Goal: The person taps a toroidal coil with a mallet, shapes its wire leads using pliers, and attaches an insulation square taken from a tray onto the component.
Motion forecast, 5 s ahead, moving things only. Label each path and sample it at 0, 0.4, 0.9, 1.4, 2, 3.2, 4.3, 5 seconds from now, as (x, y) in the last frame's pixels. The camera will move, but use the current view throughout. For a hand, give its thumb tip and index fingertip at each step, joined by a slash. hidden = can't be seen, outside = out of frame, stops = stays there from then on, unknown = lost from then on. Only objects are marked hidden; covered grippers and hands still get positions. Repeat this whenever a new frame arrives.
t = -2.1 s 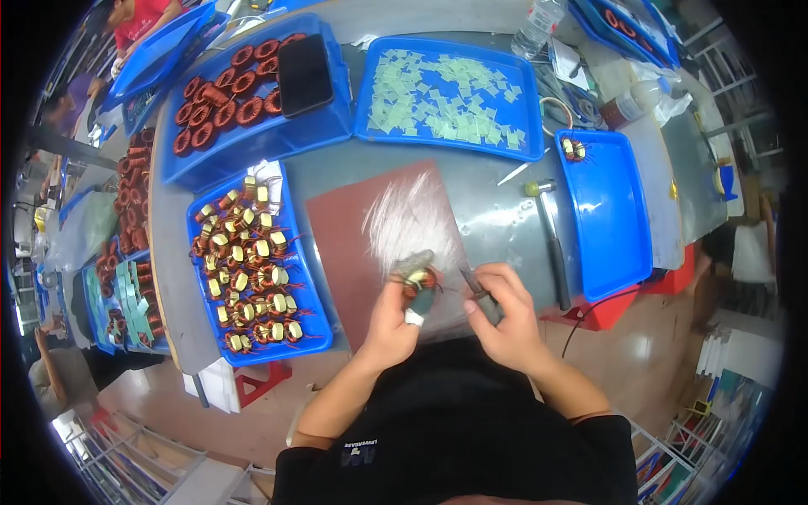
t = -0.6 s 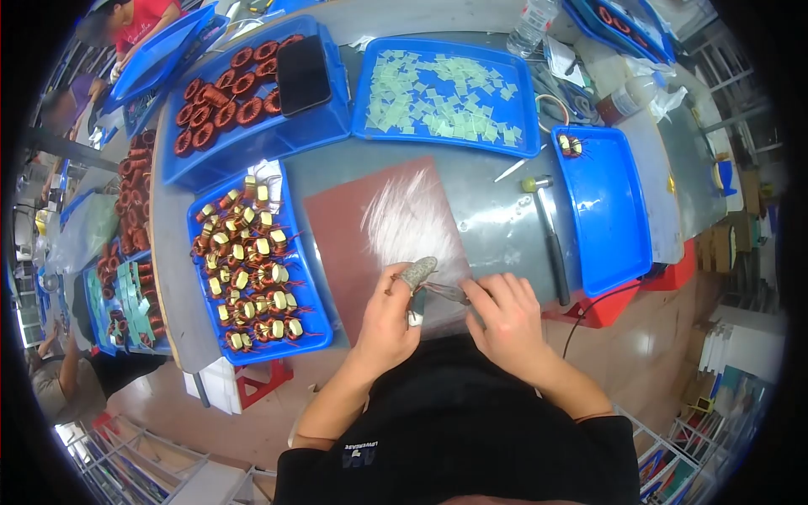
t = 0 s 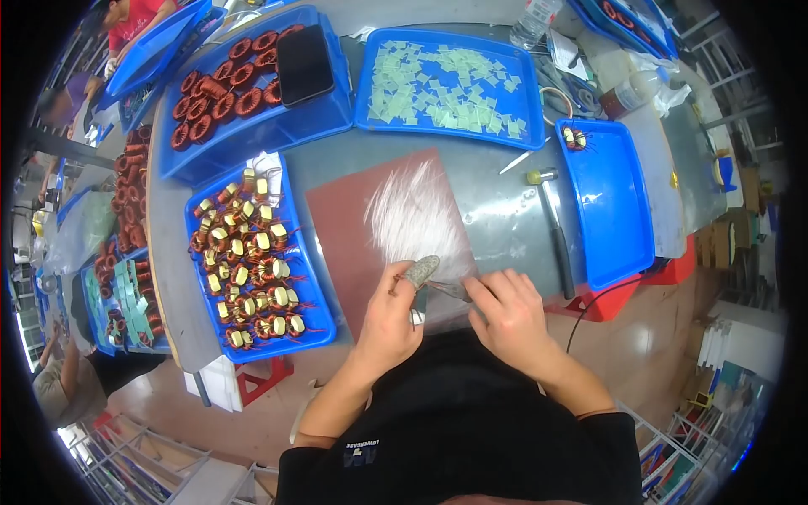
dark needle-nose pliers: (457, 292) (455, 304) (459, 306) (471, 310) (478, 289) (469, 315) (444, 296) (443, 308)
copper toroidal coil with yellow tape: (413, 288) (409, 299) (401, 300) (412, 306) (400, 295) (412, 321) (424, 339) (418, 337)
left hand: (410, 299)/(422, 268) (411, 311)/(427, 287) (420, 315)/(428, 293) (433, 320)/(439, 299) (424, 308)/(425, 289) (429, 334)/(432, 316) (440, 351)/(447, 343) (424, 356)/(438, 336)
right hand: (478, 309)/(468, 282) (480, 317)/(469, 296) (478, 318)/(467, 294) (482, 318)/(469, 296) (478, 305)/(472, 280) (472, 326)/(463, 302) (432, 325)/(429, 300) (430, 329)/(430, 307)

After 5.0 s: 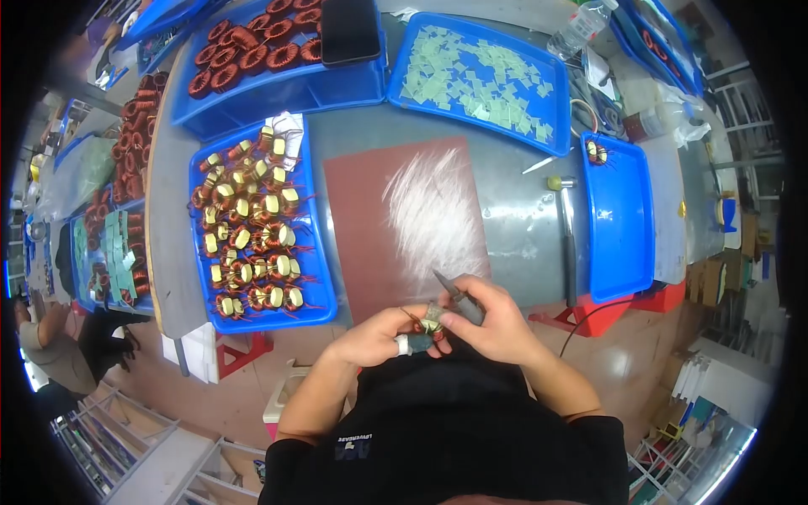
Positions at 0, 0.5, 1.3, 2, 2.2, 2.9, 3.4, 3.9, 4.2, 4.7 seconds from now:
dark needle-nose pliers: (460, 298) (464, 311) (482, 298) (480, 317) (477, 315) (469, 296) (493, 267) (499, 288) (484, 321) (477, 325)
copper toroidal coil with yellow tape: (429, 326) (429, 339) (421, 291) (423, 288) (428, 291) (426, 286) (442, 288) (429, 292) (431, 307) (432, 311)
left hand: (433, 345)/(448, 327) (421, 356)/(441, 331) (434, 302)/(435, 272) (431, 291)/(436, 282) (431, 292)/(439, 286) (432, 285)/(439, 284) (449, 298)/(454, 282) (440, 301)/(440, 281) (436, 318)/(439, 311) (438, 323)/(444, 312)
right hand: (444, 318)/(445, 295) (447, 351)/(439, 309) (475, 311)/(469, 290) (473, 328)/(463, 316) (469, 326)/(456, 313) (474, 311)/(477, 292) (460, 300)/(473, 268) (491, 297)/(490, 282) (481, 337)/(468, 328) (473, 346)/(462, 338)

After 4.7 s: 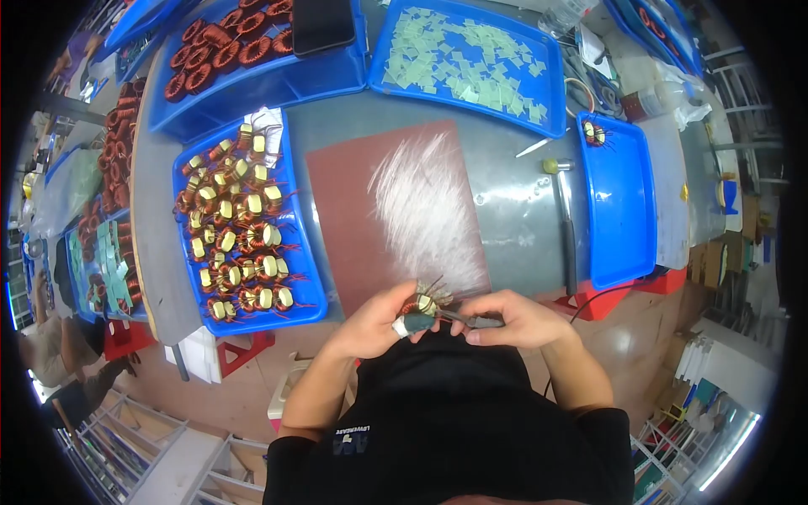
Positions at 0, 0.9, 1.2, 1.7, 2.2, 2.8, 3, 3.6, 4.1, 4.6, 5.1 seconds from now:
dark needle-nose pliers: (471, 321) (477, 277) (468, 273) (471, 279) (474, 307) (469, 314) (471, 315) (468, 319) (470, 315) (466, 303) (472, 274)
left hand: (430, 320)/(436, 308) (426, 304)/(431, 283) (429, 309)/(440, 289) (423, 310)/(428, 291) (422, 306)/(429, 289) (427, 311)/(434, 289) (429, 313)/(435, 292) (426, 308)/(436, 303) (426, 307)/(438, 297) (422, 298)/(433, 292) (433, 314)/(439, 293)
right hand: (468, 343)/(456, 334) (459, 303)/(469, 269) (442, 293)/(451, 280) (460, 293)/(464, 272) (468, 322)/(458, 315) (469, 330)/(459, 329) (472, 330)/(460, 329) (469, 334)/(458, 335) (463, 328)/(456, 322) (461, 316)/(468, 293) (445, 299)/(459, 276)

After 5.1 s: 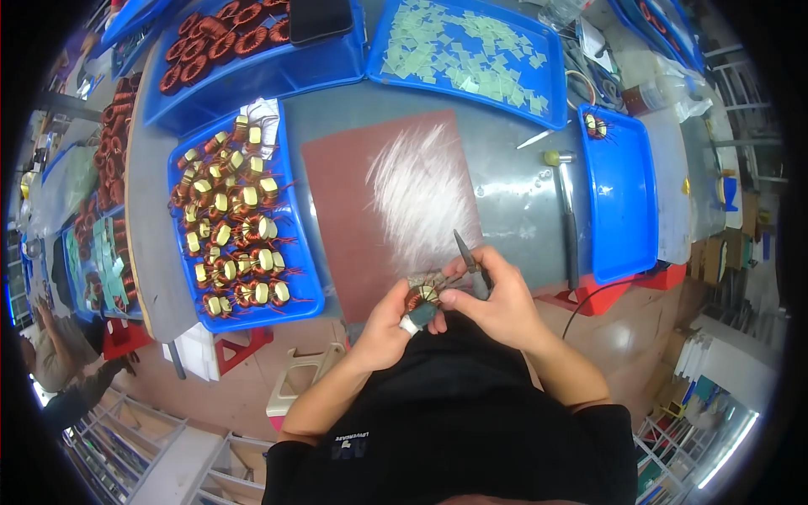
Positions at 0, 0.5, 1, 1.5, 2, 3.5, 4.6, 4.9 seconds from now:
dark needle-nose pliers: (473, 266) (470, 262) (477, 317) (476, 322) (472, 298) (460, 265) (475, 251) (491, 251)
copper toroidal coil with yellow tape: (424, 297) (422, 296) (422, 316) (427, 318) (420, 304) (420, 308) (427, 287) (445, 282)
left hand: (433, 308)/(439, 286) (429, 308)/(436, 286) (431, 327)/(432, 312) (438, 334)/(439, 319) (426, 308)/(433, 298) (431, 310)/(439, 297) (441, 299)/(442, 278) (461, 298)/(456, 265)
right hand: (445, 292)/(460, 268) (452, 290)/(459, 271) (477, 338)/(469, 330) (471, 340)/(465, 337) (474, 311)/(479, 289) (443, 298)/(445, 280) (449, 277)/(454, 256) (469, 272)/(466, 247)

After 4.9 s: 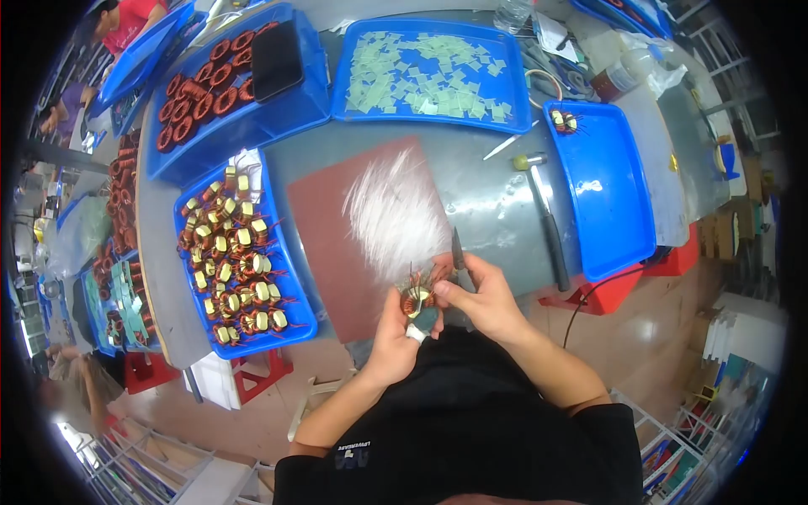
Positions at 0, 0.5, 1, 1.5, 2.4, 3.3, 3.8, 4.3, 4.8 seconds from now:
dark needle-nose pliers: (460, 264) (482, 262) (642, 151) (608, 128) (649, 123) (485, 237) (493, 251) (508, 239) (504, 260)
copper toroidal coil with yellow tape: (417, 298) (442, 300) (615, 141) (572, 122) stops
copper toroidal coil with yellow tape: (260, 292) (260, 292) (260, 292) (260, 292) (260, 292) (260, 292) (427, 276) (466, 268) (440, 268)
left hand: (434, 311)/(428, 281) (457, 311)/(447, 292) (435, 315)/(426, 307) (415, 317)/(413, 310) (399, 356)/(391, 349) (264, 307)/(228, 281) (434, 294)/(429, 235) (462, 251)/(476, 246) (465, 289)/(459, 254)
right hand: (438, 286)/(436, 263) (467, 282)/(456, 264) (621, 143)/(632, 141) (593, 123)/(592, 124) (640, 119)/(630, 117) (481, 248)/(475, 235) (483, 275)/(473, 255) (493, 261)/(493, 242) (515, 273)/(516, 253)

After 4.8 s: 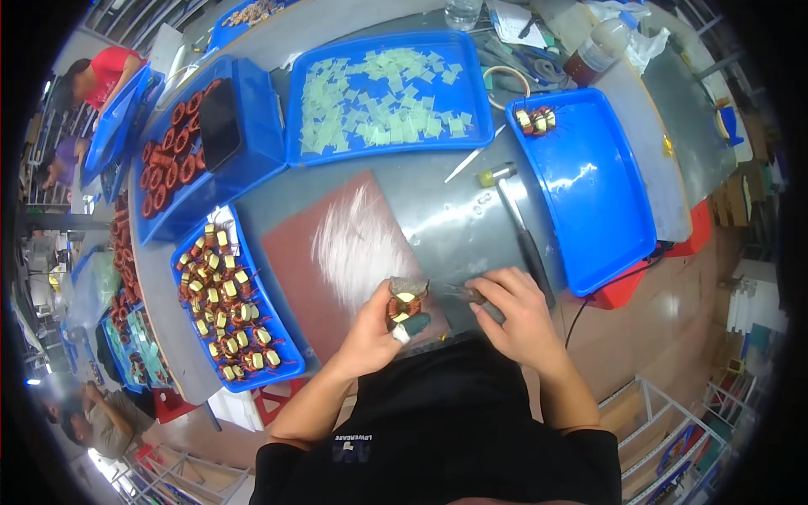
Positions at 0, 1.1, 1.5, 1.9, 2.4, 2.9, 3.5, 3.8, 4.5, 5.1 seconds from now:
dark needle-nose pliers: (466, 294) (415, 304) (413, 308) (411, 316) (455, 300) (456, 300) (458, 297) (456, 293) (430, 302) (422, 307)
copper toroidal coil with yellow tape: (405, 304) (388, 302) (387, 303) (398, 302) (395, 307) (402, 309) (405, 310) (405, 314) (400, 314) (391, 308)
left hand: (428, 326)/(419, 292) (398, 310)/(389, 298) (403, 315)/(400, 296) (412, 319)/(410, 292) (407, 313)/(400, 302) (415, 320)/(412, 299) (418, 329)/(419, 294) (418, 325)/(419, 300) (403, 327)/(395, 309) (389, 317)/(391, 302)
right hand: (480, 306)/(476, 287) (419, 315)/(421, 294) (430, 318)/(426, 297) (438, 321)/(430, 300) (460, 311)/(459, 290) (460, 309)/(460, 291) (459, 305)/(460, 286) (454, 301)/(456, 284) (435, 312)/(437, 294) (424, 316)/(425, 298)

